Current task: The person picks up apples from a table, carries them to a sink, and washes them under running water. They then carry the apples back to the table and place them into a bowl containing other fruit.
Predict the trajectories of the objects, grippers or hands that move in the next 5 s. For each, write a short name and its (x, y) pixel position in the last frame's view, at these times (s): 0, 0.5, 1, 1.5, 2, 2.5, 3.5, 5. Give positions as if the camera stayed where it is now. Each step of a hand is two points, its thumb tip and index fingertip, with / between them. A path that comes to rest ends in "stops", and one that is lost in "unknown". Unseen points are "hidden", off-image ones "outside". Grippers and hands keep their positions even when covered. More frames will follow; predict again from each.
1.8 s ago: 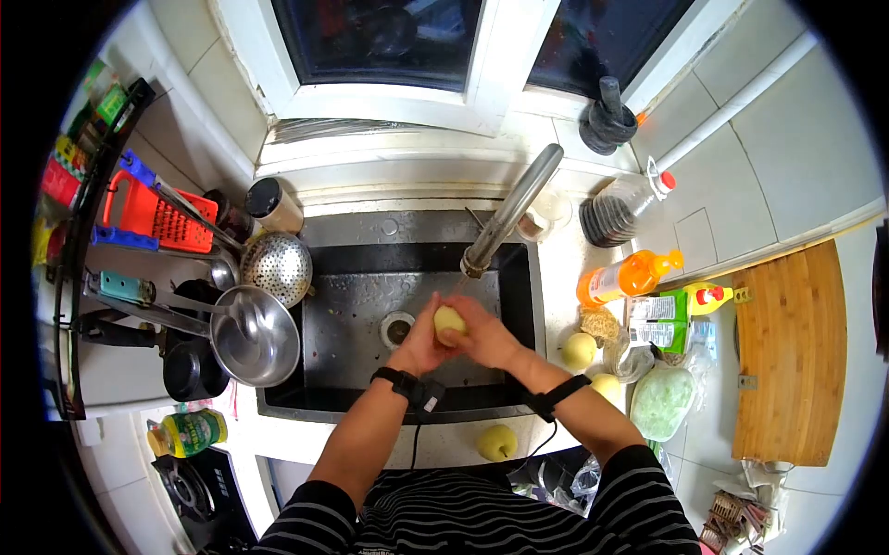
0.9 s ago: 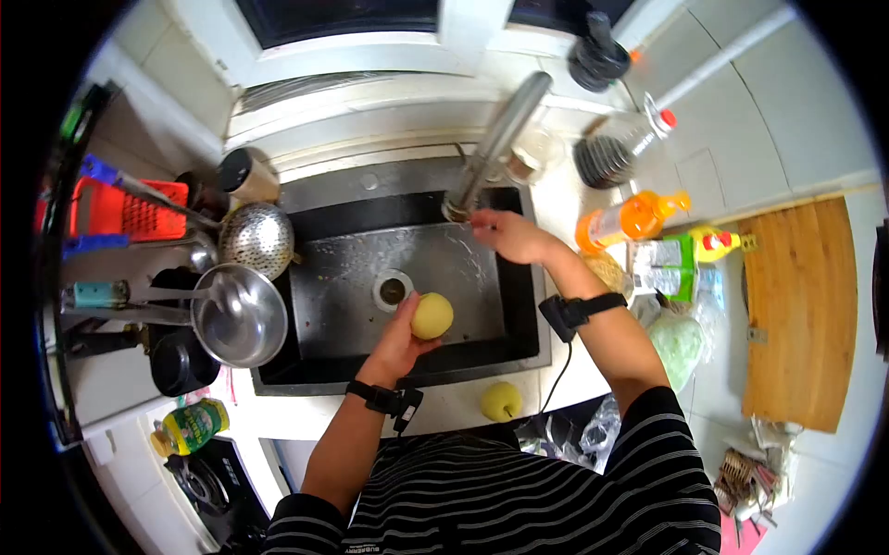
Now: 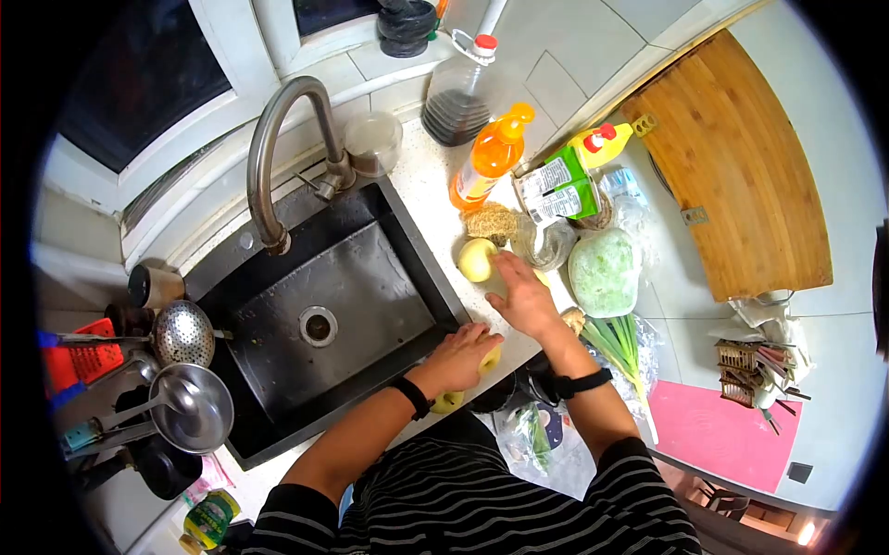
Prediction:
yellow apple: (486, 357) (470, 354) (456, 352) stops
yellow apple: (478, 259) (466, 262) (334, 292) (316, 282) (318, 279) (306, 292) (319, 324) (394, 412)
yellow apple: (538, 280) (538, 280) (538, 280) (538, 280) (538, 280) (538, 280) hidden (507, 274)
left hand: (475, 375)/(500, 339) (460, 356)/(457, 309) (321, 294)/(322, 279) (297, 280)/(300, 272) (295, 270)/(313, 261) (292, 274)/(315, 266) (305, 322)/(301, 309) (392, 432)/(383, 387)
right hand: (493, 298)/(496, 259) (467, 281)/(473, 240) (343, 242)/(349, 219) (297, 222)/(294, 180) (304, 281)/(306, 256) (295, 298)/(288, 279) (301, 207)/(300, 184) (503, 304)/(505, 251)

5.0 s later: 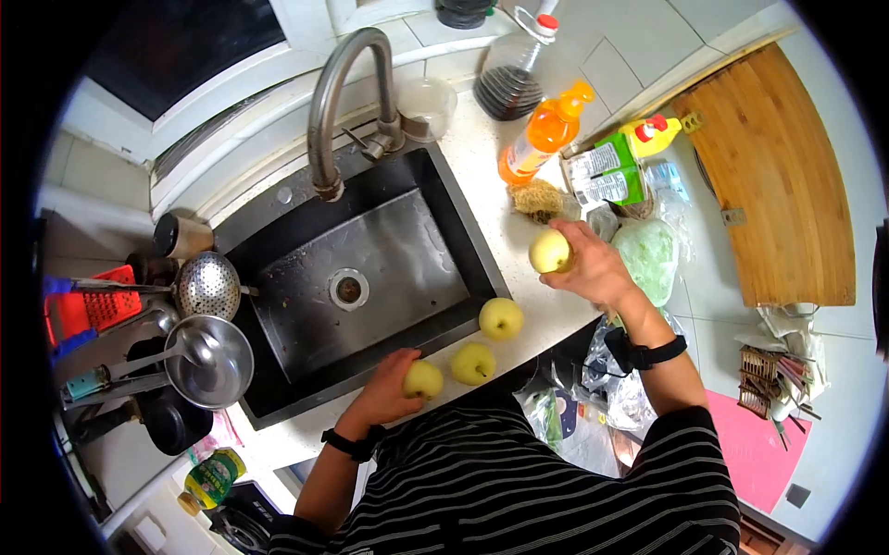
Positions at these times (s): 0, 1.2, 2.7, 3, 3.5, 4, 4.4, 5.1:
yellow apple: (500, 319) (500, 319) (500, 319) (500, 319) (521, 305) (515, 345) (508, 361) (539, 464)
yellow apple: (472, 364) (472, 364) (472, 364) (472, 364) (472, 364) (473, 361) (471, 371) (494, 479)
yellow apple: (422, 380) (420, 382) (420, 382) (420, 382) (421, 376) (424, 374) (435, 337) (496, 473)
yellow apple: (550, 251) (362, 244) (338, 327) (380, 377) (430, 400) (401, 380) (397, 337) (475, 473)
left hand: (419, 400)/(415, 353) (340, 240)/(357, 239) (342, 326)/(337, 311) (385, 388)/(378, 357) (440, 416)/(436, 380) (384, 379)/(414, 361) (362, 338)/(426, 326) (453, 463)/(512, 475)
right hand: (550, 278)/(556, 225) (361, 188)/(348, 151) (360, 192)/(351, 160) (491, 310)/(458, 261) (506, 317)/(509, 280) (538, 328)/(505, 323) (535, 341)/(488, 334) (554, 450)/(515, 440)

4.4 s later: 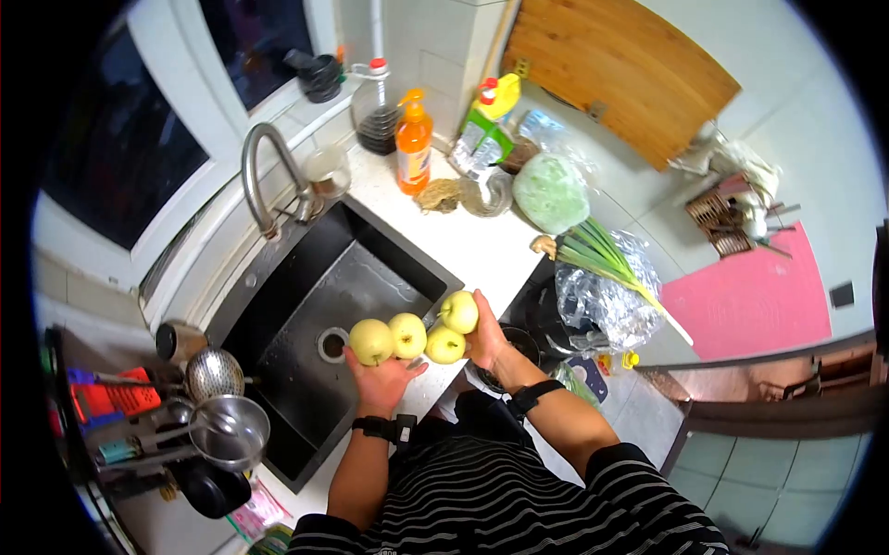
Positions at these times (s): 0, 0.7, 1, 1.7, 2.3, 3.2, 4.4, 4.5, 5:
yellow apple: (460, 311) (534, 394) (619, 443) (691, 512) (743, 469) (808, 351) (812, 391) (813, 395) (808, 411)
yellow apple: (444, 344) (524, 440) (596, 478) (667, 522) (726, 479) (801, 356) (803, 391) (804, 395) (800, 408)
yellow apple: (406, 334) (513, 423) (618, 464) (719, 485) (762, 411) (791, 324) (815, 356) (818, 362) (817, 383)
yellow apple: (371, 341) (484, 417) (627, 451) (737, 470) (774, 398) (800, 318) (821, 346) (824, 352) (823, 374)
left hand: (339, 347)/(389, 322) (443, 405)/(513, 404) (618, 433)/(638, 447) (745, 452)/(736, 475) (777, 384)/(774, 401) (801, 314)/(800, 317) (824, 340)/(821, 351) (826, 345)/(823, 357) (825, 369)/(822, 379)
right hand: (479, 290)/(443, 307) (559, 381)/(516, 389) (638, 438)/(609, 436) (695, 520)/(691, 506) (748, 477)/(743, 465) (811, 358)/(808, 349) (813, 397)/(812, 389) (814, 401)/(813, 394) (809, 416)/(807, 410)

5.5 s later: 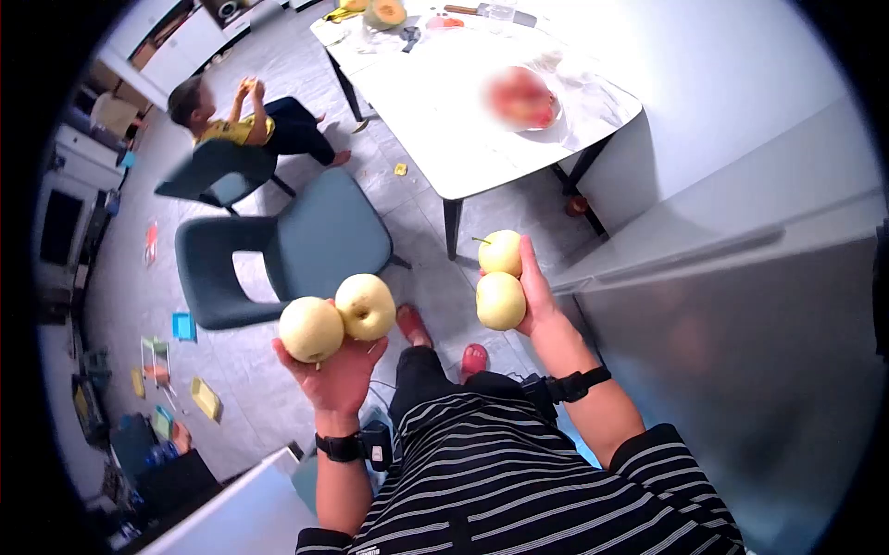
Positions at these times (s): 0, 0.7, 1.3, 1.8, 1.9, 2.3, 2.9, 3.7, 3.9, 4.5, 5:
yellow apple: (503, 254) (541, 125) (573, 99) (563, 100) (561, 101) (544, 108) (541, 120) stops
yellow apple: (500, 301) (528, 155) (569, 123) (565, 126) (565, 126) (556, 133) (558, 149) (551, 87) (542, 84) (532, 86) (531, 88)
yellow apple: (364, 307) (437, 122) (491, 78) (496, 79) (495, 81) (483, 85) (474, 52) stops
yellow apple: (311, 329) (407, 93) (480, 49) (490, 52) (489, 53) (481, 56) (470, 54) (483, 95) (479, 102) (478, 112) (486, 107)
left hand: (271, 344)/(328, 302) (381, 82)/(422, 93) (467, 32)/(488, 52) (482, 34)/(496, 55) (481, 35)/(494, 58) (475, 36)/(488, 60) (460, 36)/(473, 54) (482, 108)/(483, 85) (476, 115)/(482, 91) (470, 130)/(482, 95) (482, 127)/(485, 93)
right hand: (531, 235)/(491, 248) (557, 115)/(538, 126) (586, 87)/(571, 101) (572, 87)/(561, 102) (567, 88)/(553, 101) (553, 91)/(539, 107) (573, 108)/(551, 127) (541, 68)/(546, 80) (528, 70)/(537, 77) (521, 69)/(532, 81) (525, 70)/(534, 85)

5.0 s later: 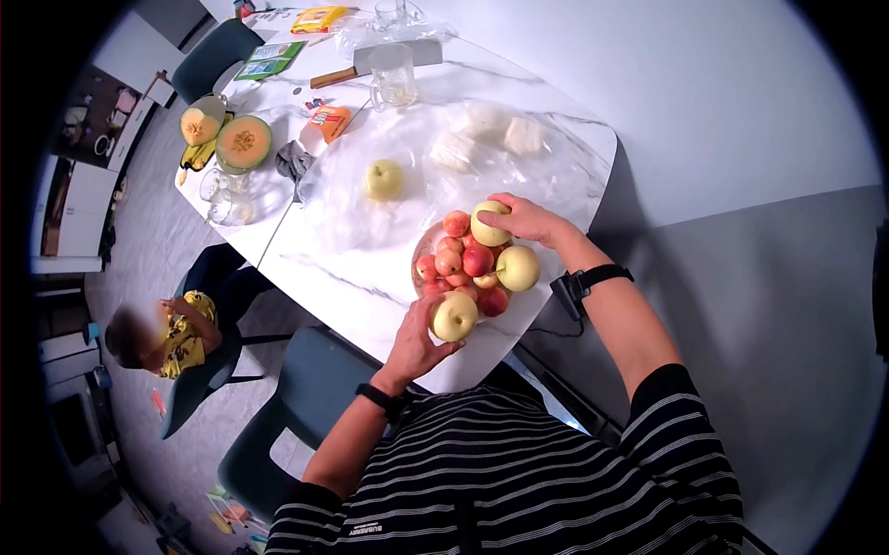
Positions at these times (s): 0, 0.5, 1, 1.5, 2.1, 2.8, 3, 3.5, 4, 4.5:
yellow apple: (453, 316) (455, 326) (457, 329) (458, 292) (430, 295) (456, 294) (455, 295) (453, 303) (469, 287) (467, 291)
left hand: (460, 347)/(442, 296) (451, 349)/(445, 304) (452, 353)/(444, 303) (469, 320)/(442, 268) (441, 320)/(420, 275) (464, 322)/(441, 269) (462, 324)/(437, 266) (458, 331)/(447, 274) (474, 319)/(457, 261) (469, 320)/(456, 263)
right hand: (478, 217)/(489, 203) (485, 221)/(497, 200) (535, 243)/(540, 232) (535, 274)/(532, 269) (498, 326)/(507, 307) (471, 358)/(473, 337) (472, 347)/(473, 327) (477, 348)/(478, 321) (464, 351)/(467, 324) (475, 355)/(469, 331)

